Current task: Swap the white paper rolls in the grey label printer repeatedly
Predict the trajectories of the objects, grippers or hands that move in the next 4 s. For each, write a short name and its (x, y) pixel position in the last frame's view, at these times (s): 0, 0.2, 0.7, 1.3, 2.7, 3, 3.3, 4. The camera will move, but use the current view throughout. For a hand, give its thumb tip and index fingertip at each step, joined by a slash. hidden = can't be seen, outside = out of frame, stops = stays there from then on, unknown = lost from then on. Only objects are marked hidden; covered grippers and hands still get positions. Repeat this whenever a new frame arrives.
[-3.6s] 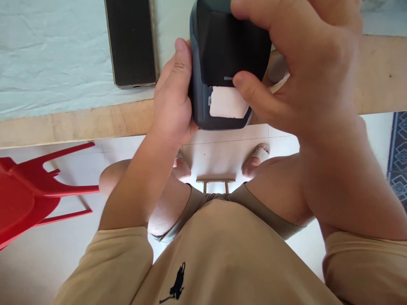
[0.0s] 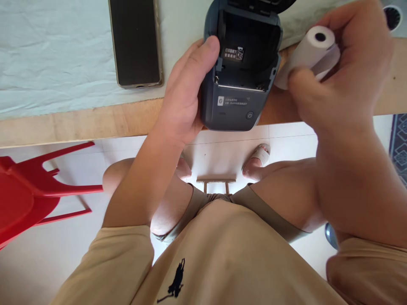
white paper roll: (307, 56) (336, 39) (292, 43) hidden hidden (237, 82) (248, 85) (246, 113)
left hand: (215, 37)/(230, 54) (216, 36)/(232, 55) (214, 37)/(240, 43) (213, 43)/(222, 55) (241, 92)/(233, 15) (235, 77)/(229, 14) (241, 97)/(235, 14) (244, 96)/(236, 12)
right hand: (309, 73)/(315, 41) (341, 45)/(339, 0) unknown

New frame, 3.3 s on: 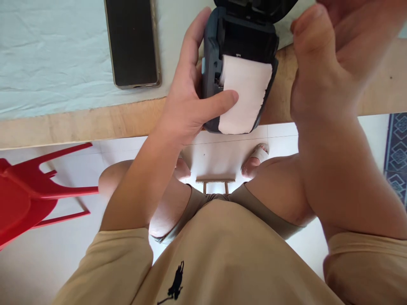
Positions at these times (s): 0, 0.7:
white paper roll: (245, 86) (244, 114)
right hand: (319, 14)/outside (260, 72)/(269, 3)

